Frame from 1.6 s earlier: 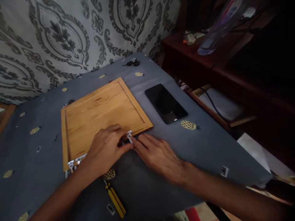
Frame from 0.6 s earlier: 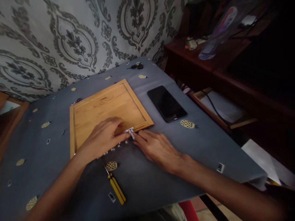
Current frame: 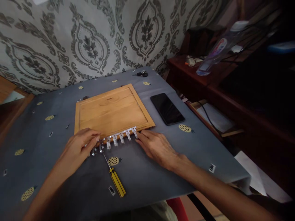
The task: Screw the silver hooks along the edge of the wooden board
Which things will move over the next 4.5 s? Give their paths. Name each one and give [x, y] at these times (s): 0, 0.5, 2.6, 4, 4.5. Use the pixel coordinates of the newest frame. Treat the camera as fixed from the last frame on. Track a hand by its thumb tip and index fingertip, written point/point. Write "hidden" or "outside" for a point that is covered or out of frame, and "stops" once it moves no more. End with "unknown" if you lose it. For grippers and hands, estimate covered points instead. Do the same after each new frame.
silver hook rail: [113, 138] [112, 139] [106, 141] stops
left hand: [100, 136]/[101, 136] [87, 142]/[89, 140] [64, 146]/[68, 144] [67, 126]/[68, 127] [62, 121]/[63, 123]

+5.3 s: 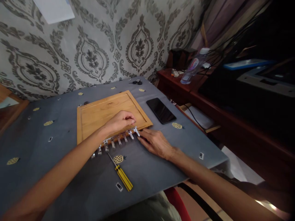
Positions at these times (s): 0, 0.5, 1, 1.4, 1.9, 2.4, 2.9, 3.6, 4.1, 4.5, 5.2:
yellow and black screwdriver: [123, 176] [123, 176] [123, 176] [123, 176] [123, 176] [123, 176] [123, 184] [134, 109] [136, 114] stops
silver hook rail: [117, 138] [117, 138] [117, 139] [117, 138] [117, 138] [112, 137] [111, 140] stops
left hand: [133, 122]/[136, 124] [135, 125]/[136, 128] [135, 127]/[135, 129] [135, 128]/[135, 128] [134, 126]/[135, 128] [126, 138]/[131, 140] [109, 193]/[124, 184] [136, 114]/[136, 93] [135, 118]/[140, 105] [135, 118]/[139, 107] [135, 118]/[138, 108]

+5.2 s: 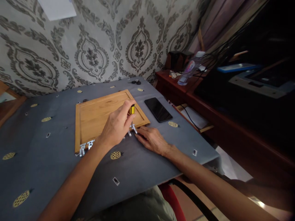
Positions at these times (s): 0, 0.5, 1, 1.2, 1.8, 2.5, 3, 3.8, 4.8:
left hand: [133, 115]/[136, 105] [132, 114]/[136, 105] [133, 114]/[135, 105] [133, 112]/[135, 106] [131, 110]/[136, 103] [133, 106]/[136, 102] stops

